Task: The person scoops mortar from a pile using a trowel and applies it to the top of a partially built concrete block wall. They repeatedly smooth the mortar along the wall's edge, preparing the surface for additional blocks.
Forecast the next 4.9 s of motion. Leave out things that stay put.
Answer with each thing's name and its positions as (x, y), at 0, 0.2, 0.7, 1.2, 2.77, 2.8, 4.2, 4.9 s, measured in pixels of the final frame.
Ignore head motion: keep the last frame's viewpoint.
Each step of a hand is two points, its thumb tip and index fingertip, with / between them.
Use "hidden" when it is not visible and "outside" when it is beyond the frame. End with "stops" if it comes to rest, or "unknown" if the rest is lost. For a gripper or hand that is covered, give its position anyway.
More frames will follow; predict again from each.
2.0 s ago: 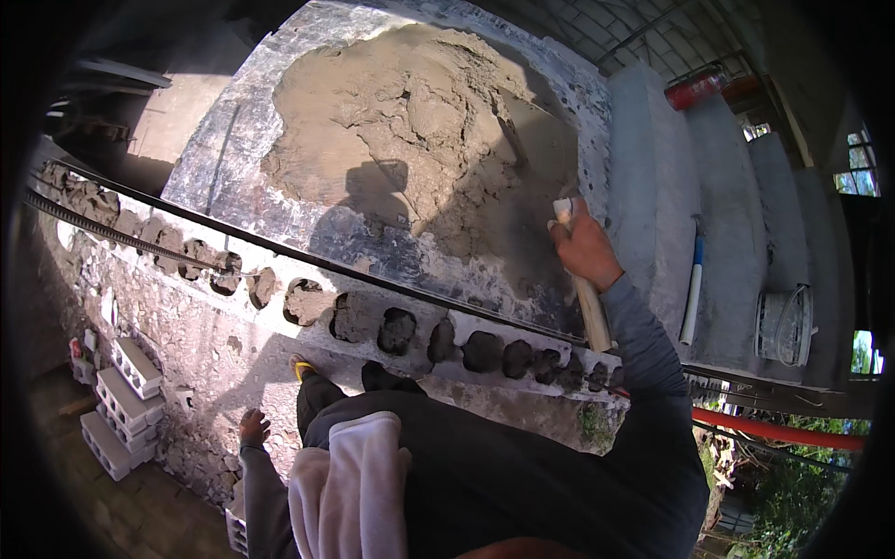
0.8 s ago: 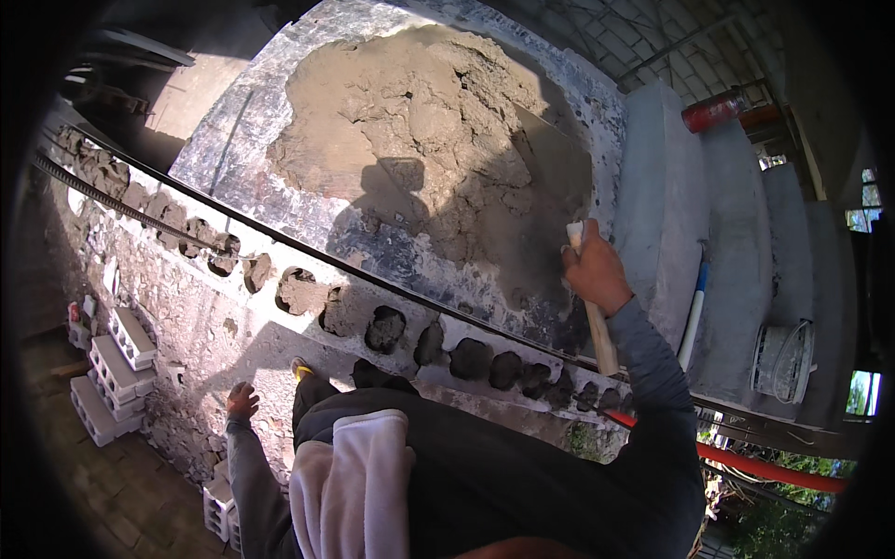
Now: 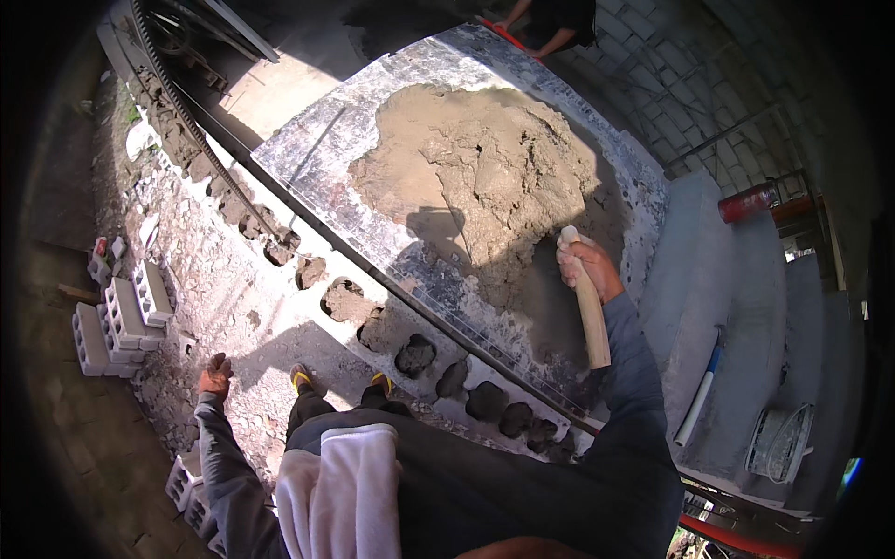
wooden-handled masonry trowel: (569, 238) (598, 243) (466, 378) (186, 310) (199, 241) (199, 243) (620, 327) (567, 230)
left hand: (227, 361)/(224, 356) (251, 362)/(249, 359) (253, 374)/(251, 369) (208, 454)/(210, 451) (175, 363)/(178, 361) (175, 367)/(179, 365) (250, 358)/(253, 354) (286, 345)/(282, 342)
right hand: (566, 246)/(563, 244) (594, 257)/(590, 253) (471, 434)/(469, 401) (189, 331)/(191, 326) (191, 252)/(202, 246) (193, 256)/(202, 252) (609, 334)/(615, 332) (571, 249)/(577, 239)

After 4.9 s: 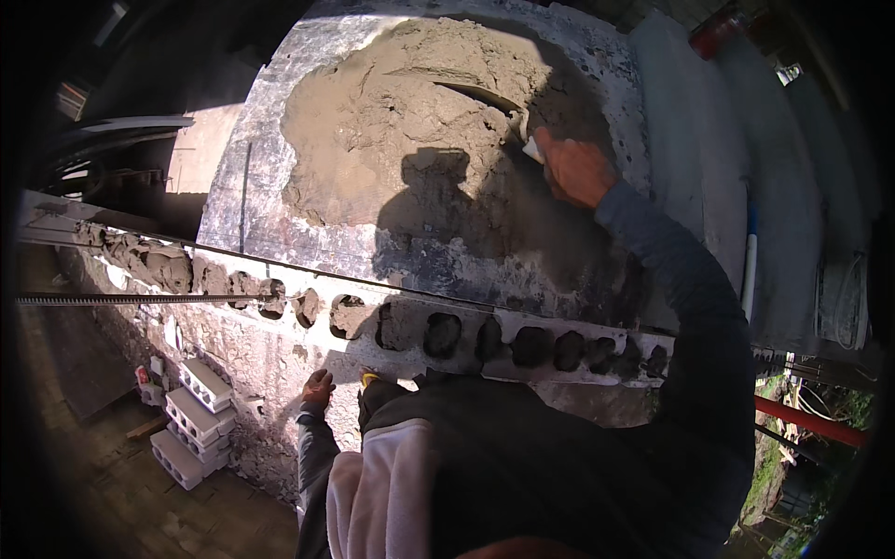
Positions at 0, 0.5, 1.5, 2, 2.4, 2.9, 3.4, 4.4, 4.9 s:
wooden-handled masonry trowel: (531, 140) (648, 261) (554, 147) (580, 192) (553, 126) (626, 196) (532, 131) (570, 288) (396, 471)
left hand: (330, 372)/(326, 369) (345, 432)/(348, 432) (325, 417)/(326, 413) (350, 463)/(352, 463) (313, 418)/(311, 415) (323, 389)/(324, 387) (330, 452)/(331, 451) (313, 406)/(310, 400) (325, 467)/(325, 463)
right hand: (546, 158)/(548, 144) (640, 282)/(645, 276) (562, 169)/(576, 153) (578, 212)/(579, 209) (552, 138)/(553, 137) (626, 220)/(637, 200) (529, 144)/(532, 140) (566, 311)/(561, 299) (406, 491)/(409, 472)

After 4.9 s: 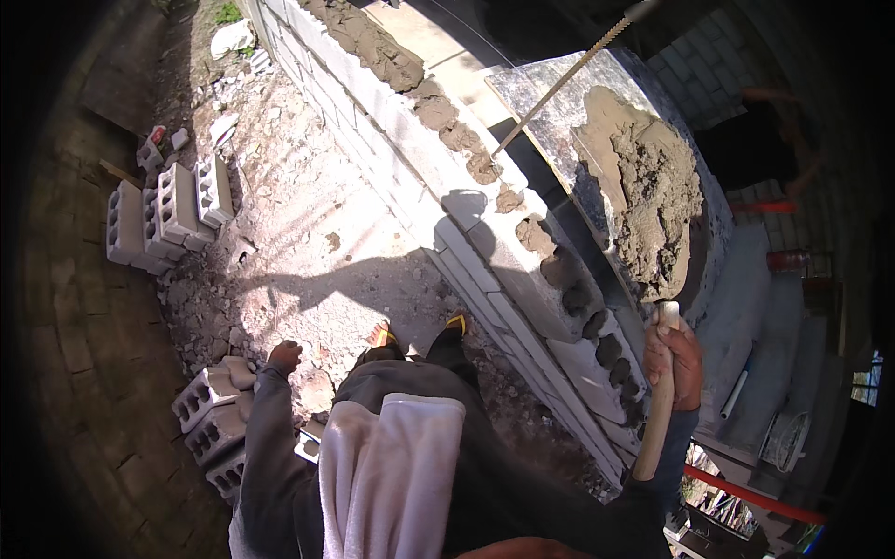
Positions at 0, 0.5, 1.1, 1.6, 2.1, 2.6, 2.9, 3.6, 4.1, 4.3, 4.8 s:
wooden-handled masonry trowel: (667, 307) (485, 191) (479, 131) (423, 180) (442, 190) (415, 149) (423, 210) (468, 233) (707, 316) (713, 313) (678, 246)
left hand: (301, 346)/(300, 344) (294, 406)/(295, 403) (323, 421)/(320, 418) (289, 359)/(287, 355) (302, 360)/(298, 349) (299, 378)/(295, 375) (310, 386)/(308, 382) (310, 374)/(310, 369) (351, 314)/(349, 308) (362, 311)/(359, 305) (362, 389)/(357, 388)
right hand: (664, 325)/(657, 320) (483, 206)/(485, 205) (483, 174)/(490, 149) (413, 205)/(432, 180) (430, 200)/(444, 191) (388, 160)/(413, 145) (410, 244)/(429, 212) (457, 254)/(472, 231) (695, 334)/(695, 319) (709, 316)/(706, 325) (674, 251)/(673, 251)

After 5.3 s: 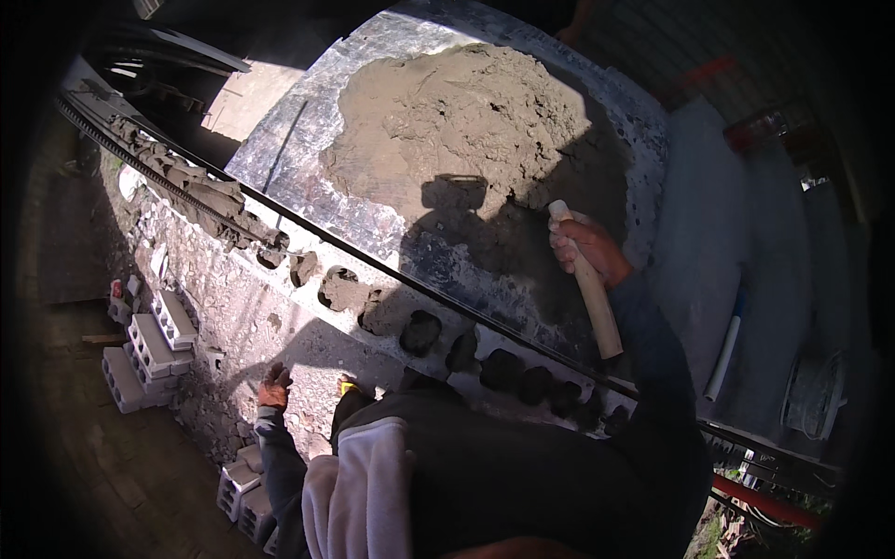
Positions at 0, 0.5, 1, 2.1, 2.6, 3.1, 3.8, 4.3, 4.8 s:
wooden-handled masonry trowel: (558, 212) (575, 216) (548, 186) (603, 276) (558, 183) (579, 311) (275, 392) (260, 273) (271, 321)
left hand: (286, 370)/(282, 363) (312, 373)/(308, 367) (305, 428)/(306, 425) (315, 419)/(315, 418) (293, 403)/(292, 400) (302, 389)/(299, 385) (294, 472)/(294, 468) (306, 486)/(304, 482) (320, 471)/(319, 468)
right hand: (556, 227)/(556, 222) (572, 246)/(588, 225) (541, 197)/(544, 194) (596, 293)/(599, 291) (560, 193)/(557, 192) (586, 340)/(574, 323) (284, 403)/(285, 402) (275, 262)/(259, 277) (287, 320)/(277, 331)

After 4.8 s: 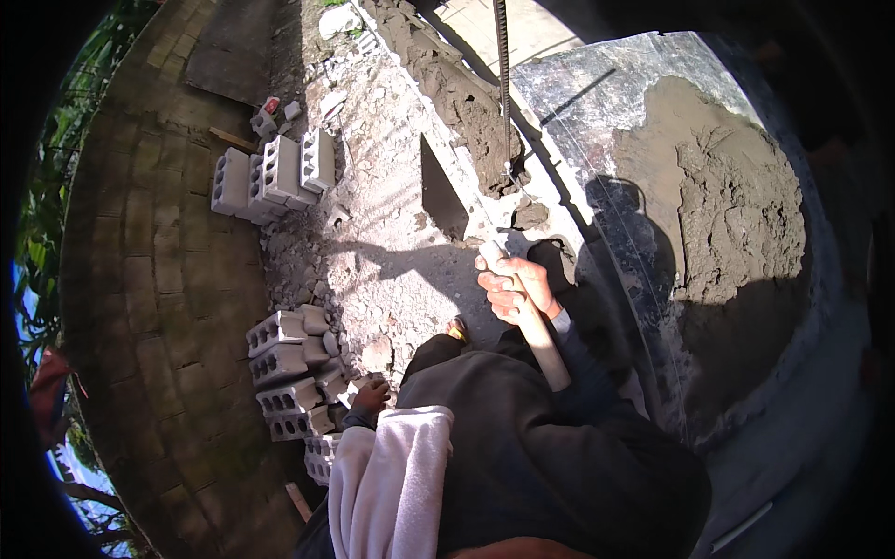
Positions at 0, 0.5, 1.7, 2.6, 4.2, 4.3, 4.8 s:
wooden-handled masonry trowel: (488, 252) (490, 284) (491, 385) (604, 485) (667, 421) (699, 359) (728, 337)
thin white mason's string line: (622, 231) (622, 231) (622, 231) (622, 231) (693, 345) stops
left hand: (387, 384)/(386, 379) (378, 345)/(378, 340) (391, 324)/(395, 317) (498, 332)/(507, 323) (655, 398)/(705, 345) (659, 402)/(711, 346) (654, 410)/(711, 345)
right hand: (506, 262)/(487, 265) (509, 298)/(493, 301) (464, 407)/(481, 385) (585, 493)/(587, 492) (659, 422)/(658, 412) (693, 362)/(689, 355) (715, 339)/(722, 334)

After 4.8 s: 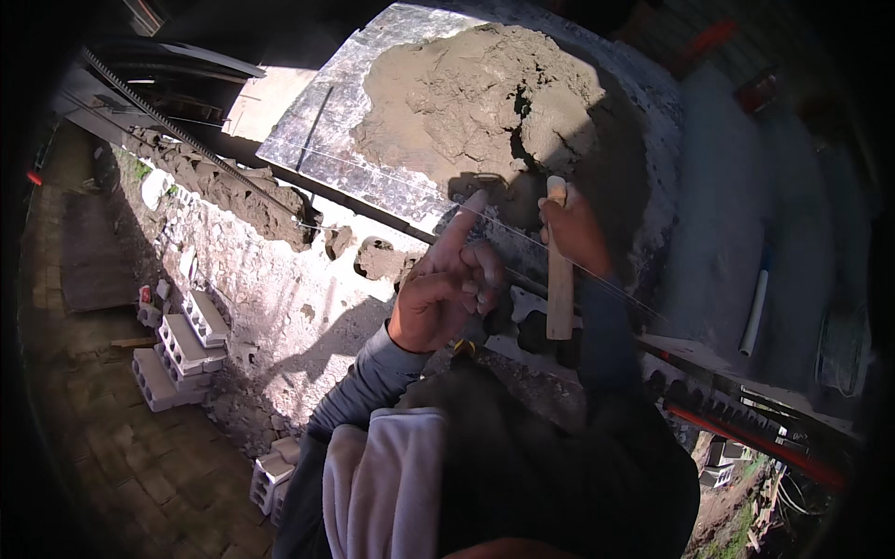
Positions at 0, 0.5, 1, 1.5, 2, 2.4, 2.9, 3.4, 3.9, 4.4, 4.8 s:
wooden-handled masonry trowel: (555, 191) (583, 304) (530, 187) (558, 309) (432, 290) (376, 260) (406, 311) (401, 296) (409, 312) (529, 287) (497, 152)
thin white mason's string line: (478, 212) (475, 215) (472, 209) (511, 229) (498, 245) (497, 244) (498, 252) (492, 254) (491, 243) (497, 233) (501, 234)
left hand: (463, 289)/(486, 202) (459, 289)/(489, 207) (472, 281)/(487, 198) (528, 309)/(521, 214) (513, 295)/(512, 234) (518, 299)/(517, 233) (507, 303)/(513, 240) (501, 305)/(508, 240) (497, 298)/(519, 229) (477, 306)/(515, 234) (478, 316)/(513, 230)
right hand: (542, 203)/(550, 195) (575, 306)/(573, 299) (535, 193)/(525, 186) (555, 287)/(540, 273) (438, 308)/(432, 298) (391, 298)/(387, 255) (412, 328)/(407, 300) (407, 302)/(403, 295) (435, 338)/(431, 317) (526, 278)/(512, 276) (498, 153)/(485, 156)

